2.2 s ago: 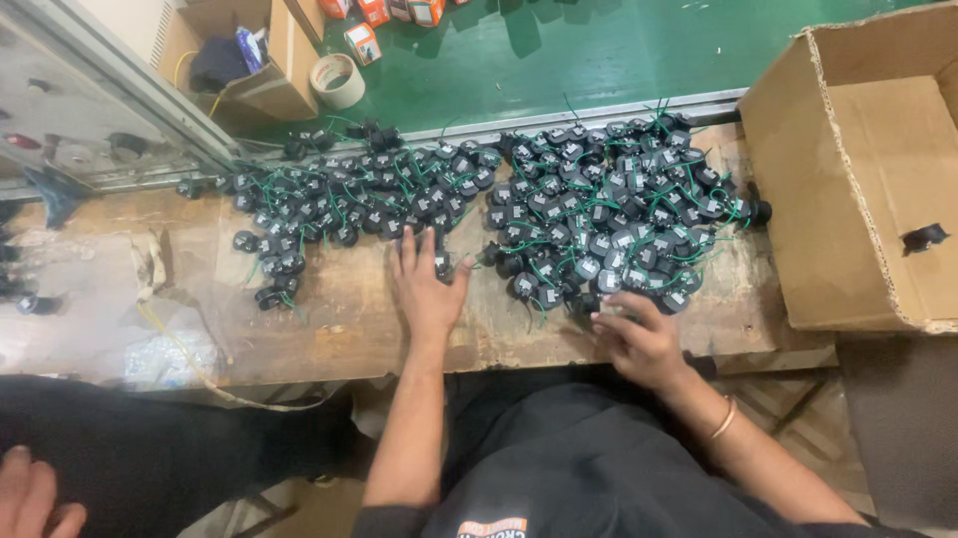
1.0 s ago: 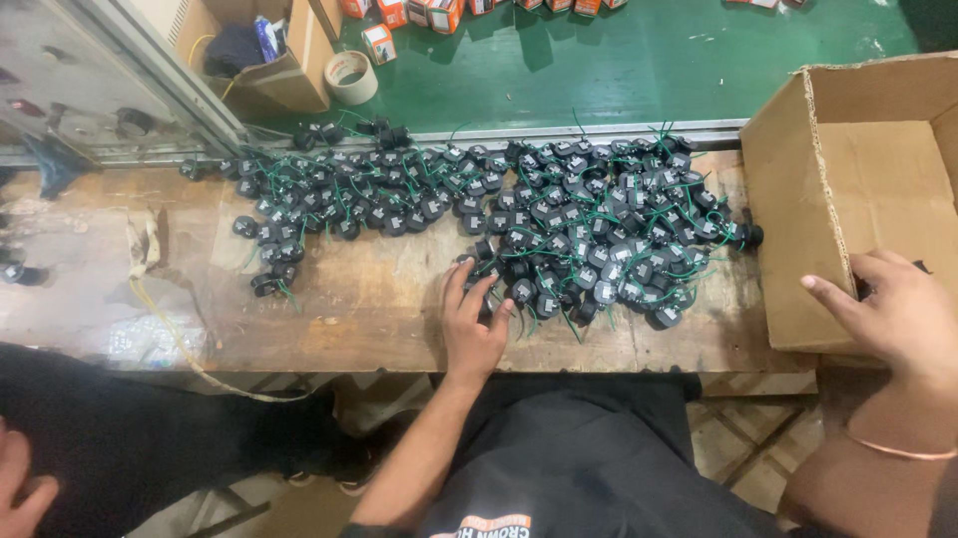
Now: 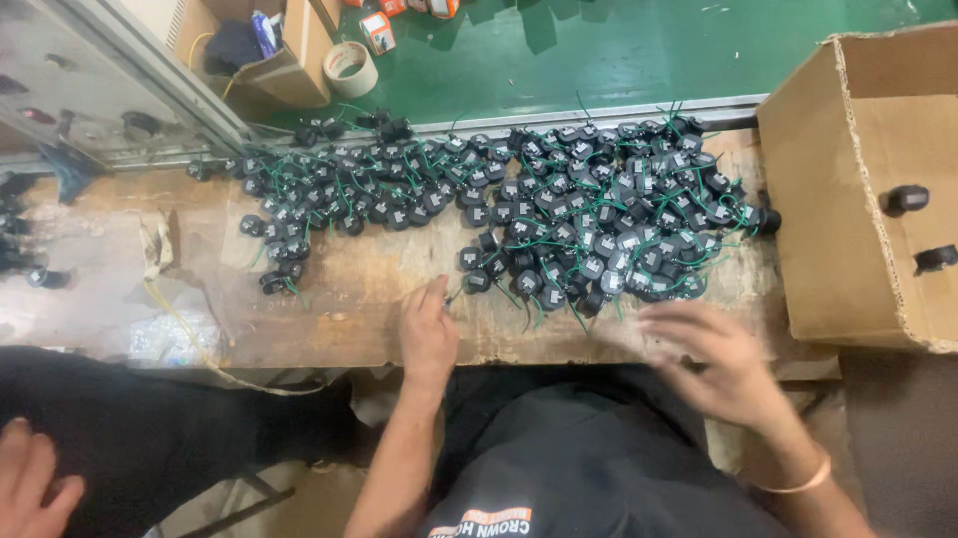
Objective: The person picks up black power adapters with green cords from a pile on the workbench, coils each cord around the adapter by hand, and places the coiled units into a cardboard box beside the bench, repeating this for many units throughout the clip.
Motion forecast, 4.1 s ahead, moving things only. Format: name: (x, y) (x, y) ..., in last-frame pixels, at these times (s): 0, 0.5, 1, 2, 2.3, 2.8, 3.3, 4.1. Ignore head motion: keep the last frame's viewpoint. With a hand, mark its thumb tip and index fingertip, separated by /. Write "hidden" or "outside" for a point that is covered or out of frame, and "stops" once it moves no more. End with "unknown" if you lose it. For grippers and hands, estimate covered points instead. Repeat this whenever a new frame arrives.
black adapter with green cord: (445, 303) (453, 319) (519, 349) (536, 343) (539, 338) (540, 337) hidden hidden
black adapter with green cord: (476, 281) (476, 281) (476, 281) (481, 288) (443, 300) (463, 329) (535, 340) (544, 337)
black adapter with green cord: hidden hidden hidden hidden (451, 263) (451, 263) (451, 263) (461, 288)
left hand: (440, 308)/(444, 278) (448, 308)/(446, 299) (505, 346)/(509, 338) (486, 299)/(470, 276) (455, 301)/(447, 285) (462, 316)/(469, 294) (515, 351)/(523, 339) (469, 289)/(461, 275)
right hand: (656, 360)/(649, 330) (554, 388)/(540, 323) (518, 372)/(513, 348) (529, 357)/(509, 325) (532, 354)/(516, 321) (529, 355)/(517, 309) (529, 359)/(522, 327) (531, 346)/(518, 332)

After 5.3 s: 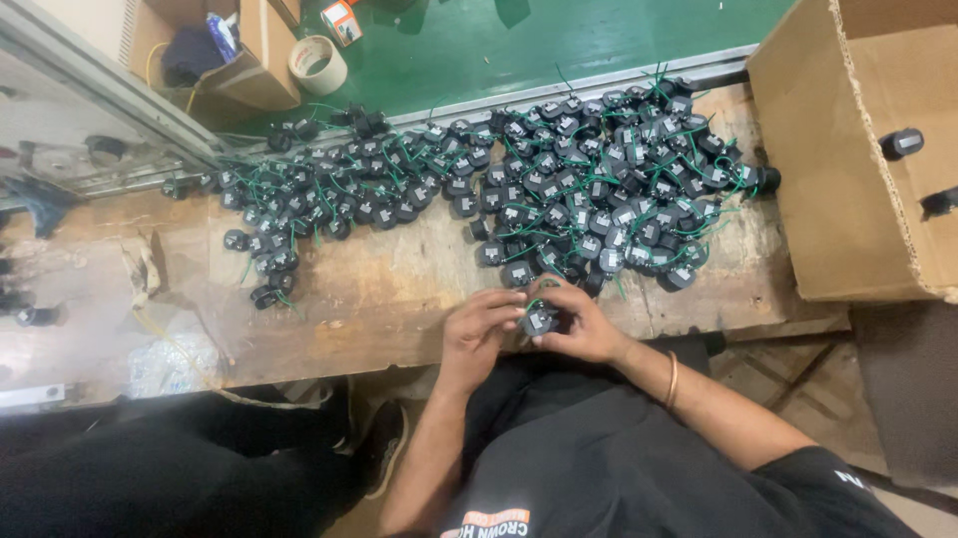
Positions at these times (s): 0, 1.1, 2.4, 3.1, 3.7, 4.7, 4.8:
black adapter with green cord: (540, 318) (606, 320) hidden hidden hidden hidden hidden
black adapter with green cord: (518, 273) (518, 273) (571, 323) hidden hidden hidden hidden
black adapter with green cord: hidden hidden hidden (521, 271) (514, 320) (581, 335) (582, 339)
left hand: (516, 324)/(520, 311) (471, 291)/(466, 280) (545, 308)/(548, 301) (511, 271)/(505, 244) (511, 293)/(489, 269) (543, 290)/(532, 260) (547, 290)/(531, 263)
right hand: (538, 341)/(529, 304) (595, 347)/(587, 325) (559, 339)/(552, 319) (914, 142)/(899, 135) (566, 355)/(554, 293) (572, 348)/(561, 320) (570, 348)/(556, 326)

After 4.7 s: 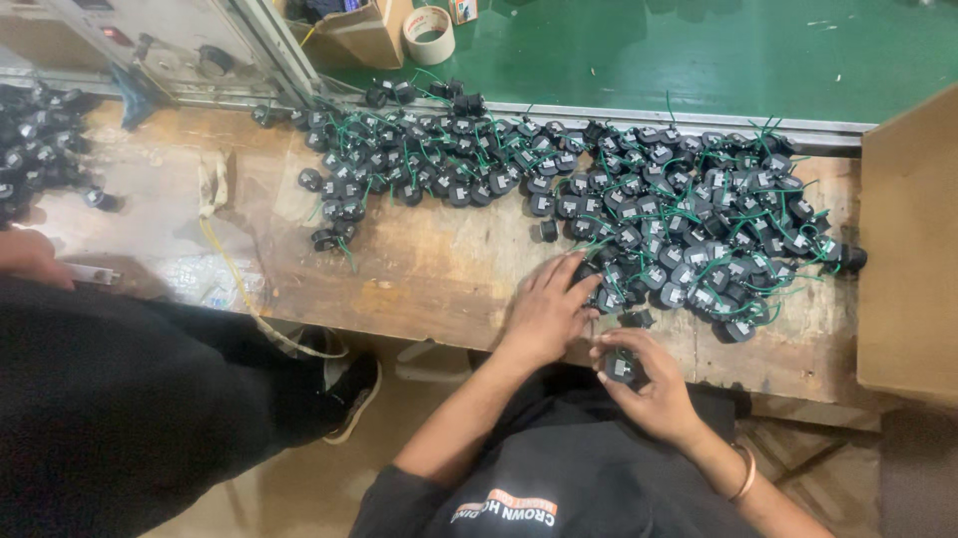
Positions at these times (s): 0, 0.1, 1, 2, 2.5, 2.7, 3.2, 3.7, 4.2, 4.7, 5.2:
black adapter with green cord: (585, 284) (578, 300) (559, 346) (631, 362) (629, 360) (624, 362) hidden hidden hidden hidden hidden
black adapter with green cord: hidden hidden (554, 261) (554, 261) (547, 273) (544, 277) (618, 362) (626, 376) (607, 378) (566, 377) (523, 367)
heap of black adapters with green cords: (401, 158) (401, 158) (401, 158) (401, 158) (401, 158) (401, 158) (401, 158) (401, 158) (401, 158) (418, 176) (459, 202)
left hand: (589, 311)/(588, 278) (593, 312)/(585, 281) (559, 345)/(563, 331) (584, 315)/(573, 310) (566, 283)/(564, 271) (550, 279)/(536, 256) (584, 342)/(590, 336) (612, 388)/(616, 370) (579, 365)/(579, 346) (402, 200)/(374, 168) (551, 263)/(542, 234)
right hand: (606, 377)/(604, 346) (605, 377)/(598, 350) (608, 377)/(613, 334) (605, 375)/(615, 353) (614, 373)/(614, 326) (611, 370)/(599, 345) (606, 384)/(603, 345) (604, 387)/(610, 365) (582, 394)/(591, 369) (540, 396)/(555, 376) (501, 382)/(515, 362)

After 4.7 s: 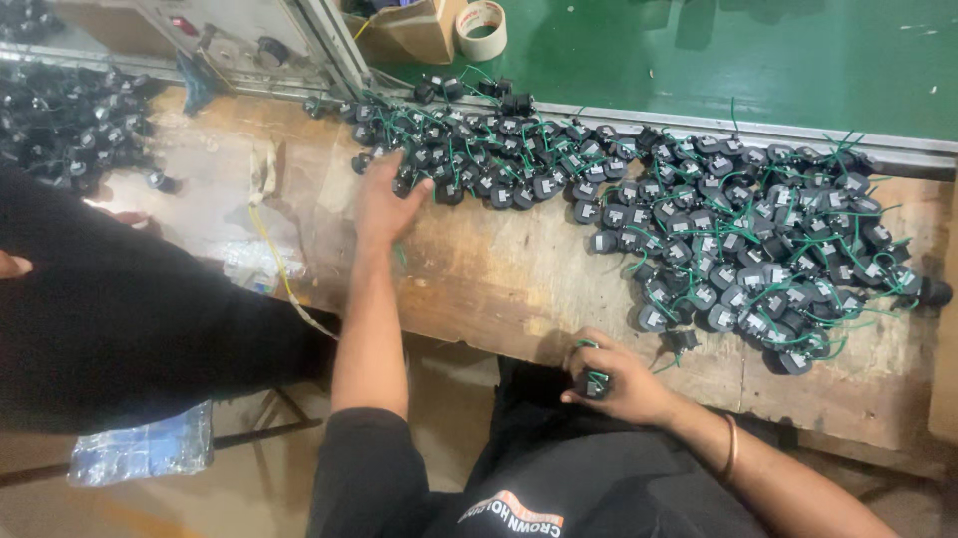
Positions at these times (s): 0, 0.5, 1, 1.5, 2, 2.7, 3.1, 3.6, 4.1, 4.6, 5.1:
black adapter with green cord: (596, 383) (549, 367) (550, 372) (546, 373) (543, 382) (534, 382) (532, 385) (536, 391) (531, 382) (562, 384) (554, 395)
heap of black adapters with green cords: (452, 155) (493, 184) (497, 189) (511, 206) (522, 215) (535, 215) (534, 213) (547, 222) (557, 225) (525, 205) (529, 225)
left hand: (434, 180)/(407, 145) (588, 257)/(580, 225) (378, 106)/(331, 78) (455, 189)/(439, 149) (501, 184)/(481, 152) (559, 102)/(524, 91) (557, 131)/(552, 117) (607, 139)/(610, 123) (631, 165)/(634, 121) (616, 246)/(648, 208) (454, 129)/(439, 107)
right hand: (565, 400)/(583, 381) (523, 381)/(540, 361) (527, 384)/(537, 365) (523, 384)/(534, 364) (522, 390)/(533, 370) (521, 389)/(522, 375) (524, 393)/(523, 371) (525, 395)/(528, 374) (524, 390)/(516, 369) (538, 388)/(544, 371) (533, 403)/(540, 385)

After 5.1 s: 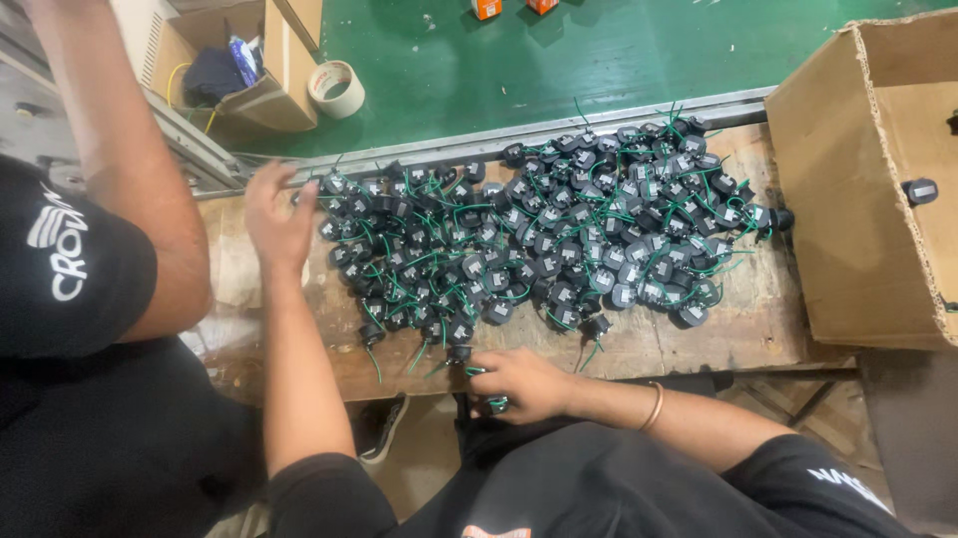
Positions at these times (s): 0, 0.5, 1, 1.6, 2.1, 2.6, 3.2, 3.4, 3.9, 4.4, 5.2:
black adapter with green cord: (495, 403) (495, 393) (589, 406) hidden hidden hidden hidden hidden hidden hidden hidden
black adapter with green cord: hidden hidden hidden hidden (327, 357) (557, 398) (574, 401) (606, 377) (727, 279) (897, 141) (897, 141)
black adapter with green cord: hidden hidden hidden hidden hidden hidden hidden hidden hidden (582, 309) (607, 361)
left hand: (318, 178)/(295, 161) (363, 200)/(354, 182) (370, 366)/(380, 344) (354, 355)/(380, 335) (340, 352)/(323, 339) (527, 374)/(542, 368) (583, 384)/(557, 377) (567, 378)/(545, 364) (454, 277)/(455, 256) (559, 305)/(555, 295) (501, 267)/(493, 253)
right hand: (481, 418)/(481, 398) (480, 413)/(482, 389) (563, 430)/(556, 403) (940, 250)/(944, 215) (586, 401)/(577, 384) (550, 411)/(538, 366) (563, 411)/(560, 386) (603, 383)/(603, 363) (685, 288)/(751, 226) (569, 360)/(581, 290) (578, 367)/(588, 345)

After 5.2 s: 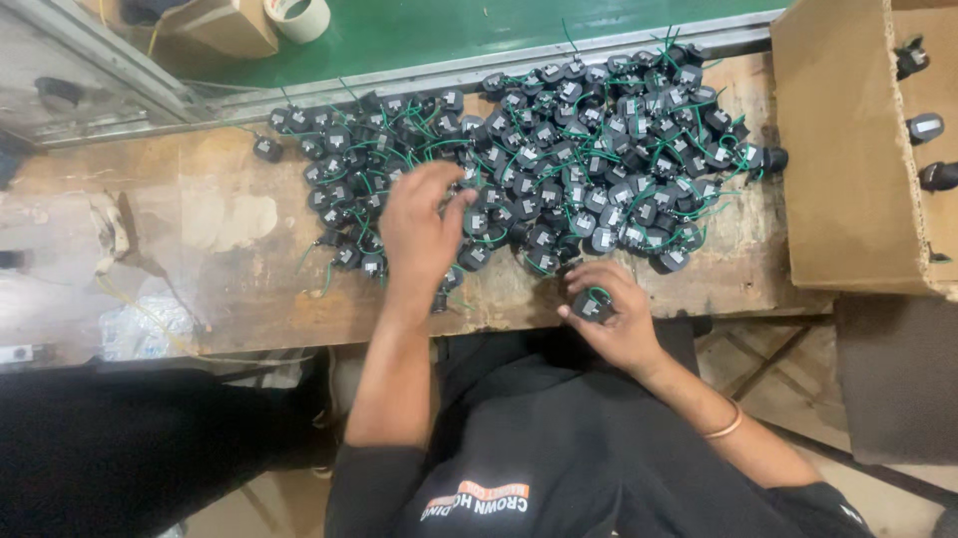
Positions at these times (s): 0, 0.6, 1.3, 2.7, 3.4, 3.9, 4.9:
black adapter with green cord: hidden (545, 306) (571, 313) hidden hidden hidden hidden
black adapter with green cord: hidden hidden hidden (603, 326) (577, 347) hidden hidden
black adapter with green cord: hidden (437, 305) (437, 305) (437, 305) (437, 305) (437, 305) (557, 340)
left hand: (484, 206)/(476, 190) (541, 272)/(539, 260) (482, 233)/(463, 216) (477, 213)/(487, 205) (556, 329)/(530, 316) (429, 334)/(406, 316) (549, 322)/(546, 312)
right hand: (562, 309)/(573, 287) (541, 329)/(547, 272) (549, 332)/(554, 298) (562, 331)/(569, 309) (546, 357)/(546, 328) (851, 252)/(864, 204) (543, 365)/(534, 326)

